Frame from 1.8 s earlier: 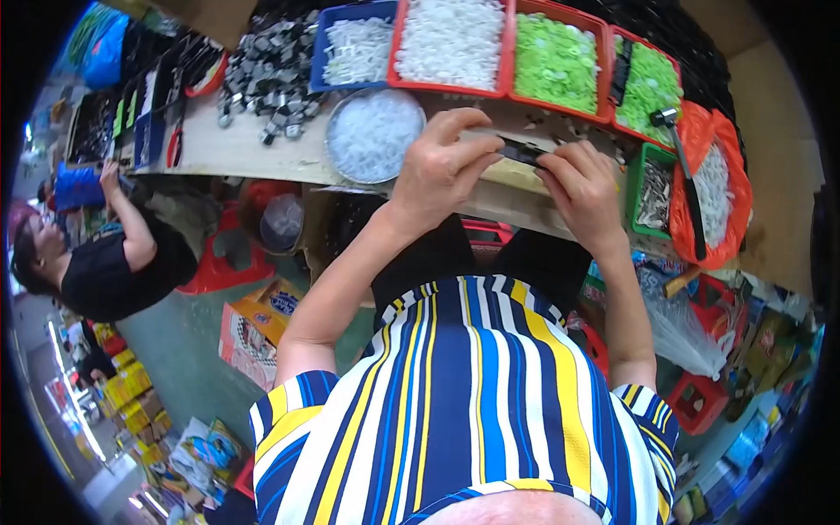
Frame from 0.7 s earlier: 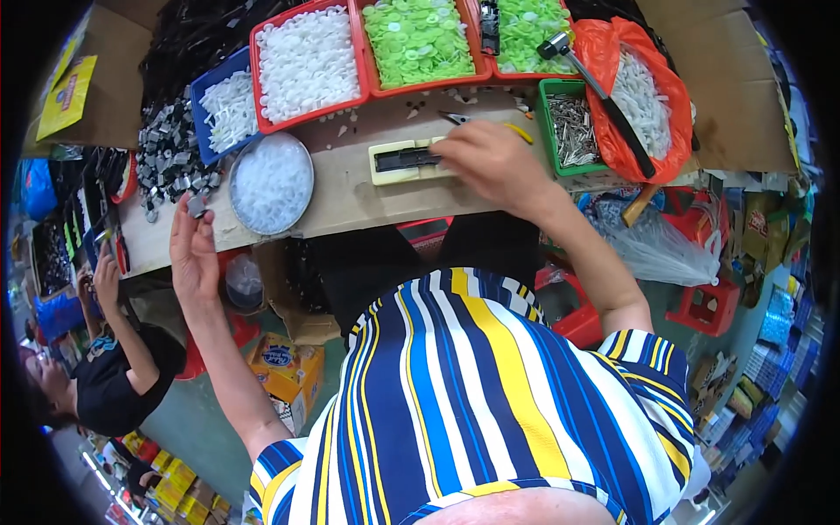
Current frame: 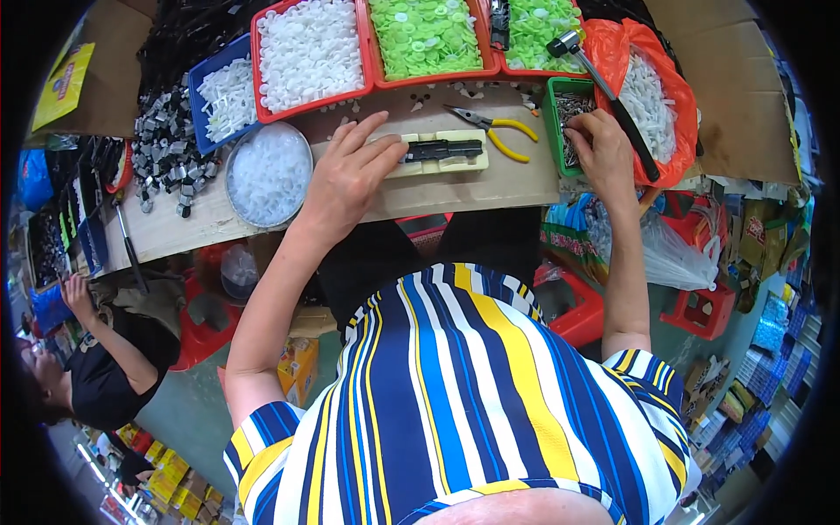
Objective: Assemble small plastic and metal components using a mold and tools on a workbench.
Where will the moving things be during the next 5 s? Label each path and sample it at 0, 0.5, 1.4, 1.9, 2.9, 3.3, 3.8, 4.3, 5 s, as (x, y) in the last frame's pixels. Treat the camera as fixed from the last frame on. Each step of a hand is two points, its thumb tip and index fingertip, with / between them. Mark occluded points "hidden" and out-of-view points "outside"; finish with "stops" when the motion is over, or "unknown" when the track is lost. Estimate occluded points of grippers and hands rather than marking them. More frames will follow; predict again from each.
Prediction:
small metal weight block: (333, 160) (398, 153) (392, 154) (392, 154) hidden hidden hidden hidden hidden
white plastic gear: hidden hidden hidden (403, 97) (442, 136) (423, 148) (414, 153) (414, 152) hidden
thin metal axle pin: hidden hidden hidden (452, 111) (448, 135) (425, 149) hidden hidden hidden
left hand: (390, 166)/(402, 145) (386, 164)/(391, 144) (339, 63)/(334, 58) (395, 91)/(399, 93) (440, 144)/(433, 130) (420, 169)/(412, 140) (414, 183)/(415, 161) (413, 181)/(415, 159) (417, 146)/(415, 128)
right hand: (572, 132)/(576, 128) (575, 127)/(580, 122) (564, 133)/(572, 129) (465, 118)/(477, 110) (449, 139)/(451, 127) (436, 148)/(438, 138) (427, 153)/(426, 145) (427, 151)/(425, 144) (583, 129)/(588, 119)

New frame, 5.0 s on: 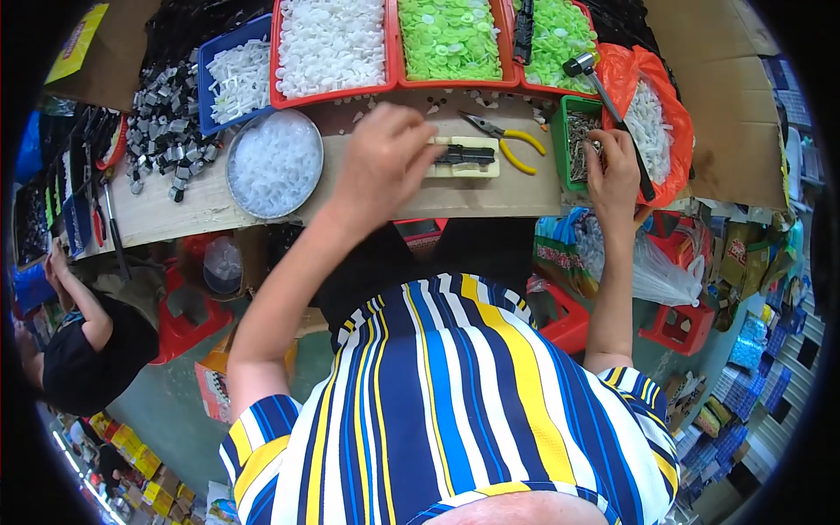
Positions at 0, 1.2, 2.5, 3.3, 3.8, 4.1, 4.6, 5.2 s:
green plastic gear: hidden (483, 97) (509, 148) (450, 153) (429, 156) hidden hidden hidden
left hand: (431, 148)/(431, 129) (484, 91)/(484, 90) (509, 157)/(505, 141) (445, 175)/(438, 146) (428, 187)/(430, 167) (421, 181)/(427, 165) (420, 183)/(427, 164) (520, 89)/(529, 84)
right hand: (587, 146)/(593, 137) (550, 133)/(551, 128) (510, 165)/(531, 157) (463, 160)/(468, 152) (444, 163)/(445, 157) (445, 161)/(445, 152) (520, 153)/(522, 139) (573, 149)/(577, 143)

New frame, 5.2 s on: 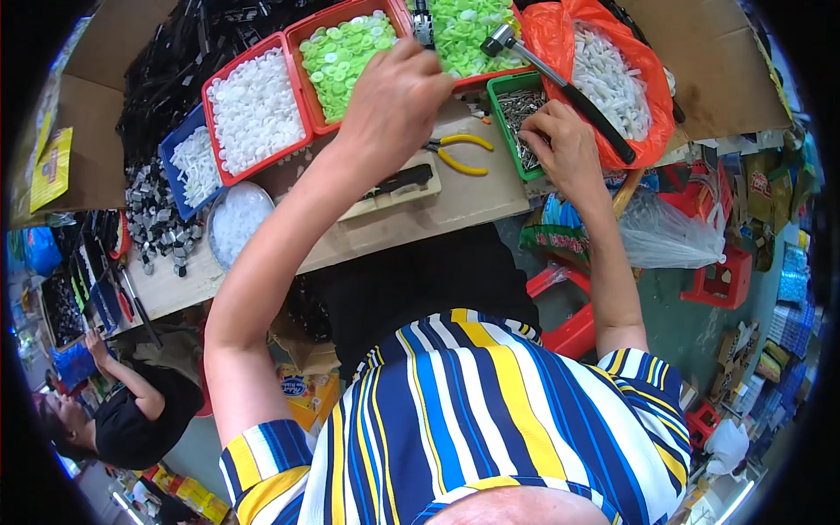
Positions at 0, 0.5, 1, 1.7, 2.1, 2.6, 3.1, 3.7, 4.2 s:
green plastic gear: hidden hidden (465, 111) (430, 131) (430, 145) (419, 158) (398, 181) (387, 179) (384, 185)
thin metal axle pin: hidden hidden (479, 112) (430, 135) (433, 144) (412, 149) (395, 174) (384, 177) (381, 180)
left hand: (437, 93)/(445, 85) (452, 48)/(457, 41) (460, 95)/(463, 102) (423, 123)/(428, 123) (412, 134)/(424, 136) (407, 171)/(403, 138) (404, 192)/(394, 164) (382, 216)/(376, 196) (388, 214)/(383, 190)
right hand: (529, 133)/(531, 125) (532, 133)/(533, 127) (486, 116)/(487, 104) (436, 145)/(438, 134) (441, 152)/(435, 132) (426, 161)/(425, 149) (411, 186)/(406, 174) (401, 181)/(398, 175) (403, 184)/(389, 173)

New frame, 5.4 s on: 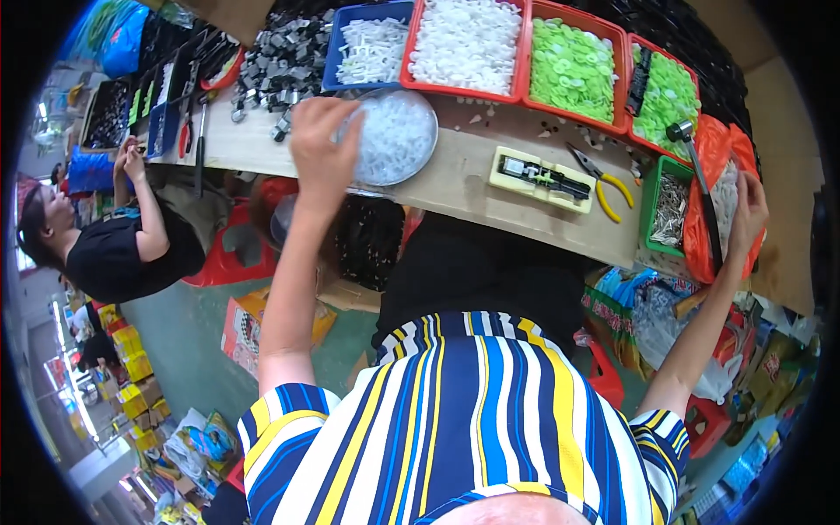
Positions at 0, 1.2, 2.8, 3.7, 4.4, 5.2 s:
long white plastic piece: hidden (665, 165) (519, 189) (544, 188) (564, 194) (565, 185)
small translucent plastic piece: hidden (347, 120) (490, 175) (524, 176) (541, 183) (550, 180)
left hand: (359, 116)/(355, 105) (345, 122)/(345, 113) (477, 181)/(483, 168) (518, 176)/(523, 163) (536, 194)/(537, 175) (540, 182)/(544, 172)
right hand: (743, 177)/(740, 171) (669, 175)/(669, 155) (528, 203)/(527, 187) (549, 217)/(557, 185) (570, 217)/(575, 189) (575, 203)/(575, 182)

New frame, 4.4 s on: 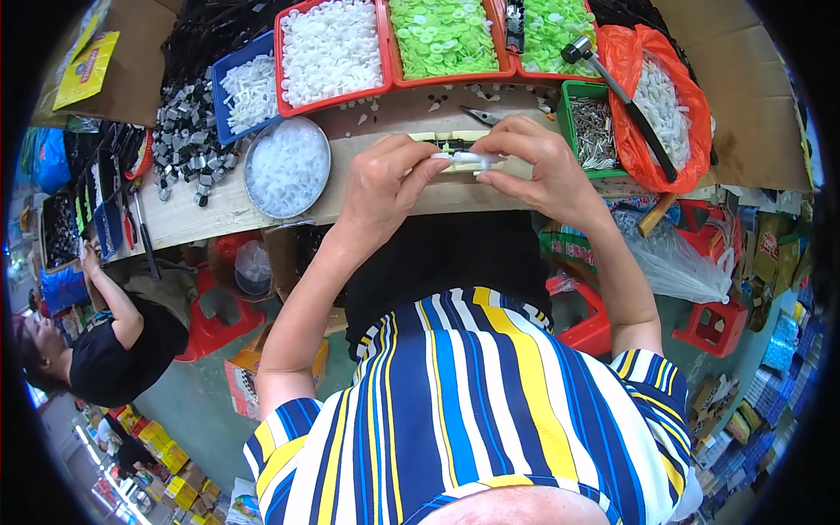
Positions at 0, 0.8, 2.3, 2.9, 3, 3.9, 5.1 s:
black plastic toy cover shell: (514, 24) (514, 24) (493, 144) (438, 149) (436, 149) (459, 140) (459, 140)
small translucent plastic piece: (442, 156) (457, 148) hidden hidden hidden hidden hidden
small black-handled mallet: (631, 105) (631, 105) (631, 105) (631, 105) (631, 105) (630, 105) (547, 185)
left hand: (441, 169)/(437, 150) (447, 154)/(447, 143) (448, 129)/(435, 117) (364, 130)/(362, 123) (364, 136)/(362, 131) (436, 164)/(439, 150) (438, 159)/(436, 154)
right hand: (485, 179)/(480, 149) (491, 162)/(484, 141) (488, 144)/(476, 127) (452, 162)/(449, 138) (447, 163)/(443, 139) (608, 85)/(615, 76) (520, 176)/(518, 147)

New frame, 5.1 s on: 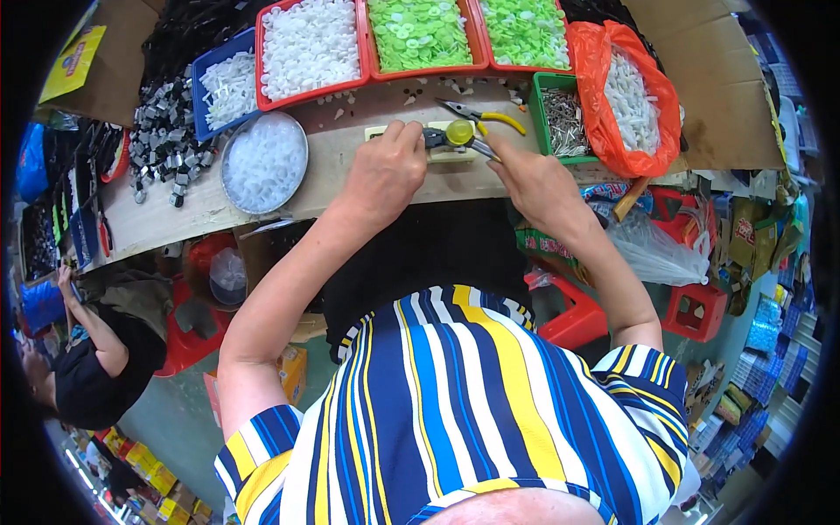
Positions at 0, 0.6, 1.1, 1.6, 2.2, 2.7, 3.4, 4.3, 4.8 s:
black plastic toy body shell: (434, 143) (434, 143) (434, 143) (434, 143) (434, 143) (434, 143) (402, 145) (408, 209) (411, 169)
black plastic toy cover shell: (434, 138) (434, 138) (434, 138) (434, 138) (434, 138) (434, 138) (407, 139) (404, 205) (412, 164)
long white plastic piece: hidden hidden hidden hidden hidden hidden (417, 118) (437, 184) (429, 152)
small black-handled mallet: (522, 171) (482, 147) (513, 134) (524, 165) (572, 138) (611, 106) (604, 101) stops
yellow-handled pliers: (483, 118) (483, 118) (483, 118) (483, 118) (483, 118) (483, 118) (495, 115) (482, 174) (483, 164)
left hand: (415, 151)/(413, 147) (433, 176)/(434, 148) (420, 173)/(421, 149) (408, 169)/(412, 142) (419, 158)/(421, 136) (426, 149)/(429, 128) (411, 162)/(405, 123) (424, 161)/(435, 192) (430, 169)/(436, 169)
right hand: (495, 165)/(493, 137) (455, 138)/(462, 123) (458, 131)/(469, 116) (479, 155)/(491, 145) (548, 118)/(558, 118) (569, 97)/(576, 86) (504, 136)/(501, 132) (494, 186)/(494, 182) (508, 190)/(488, 166)

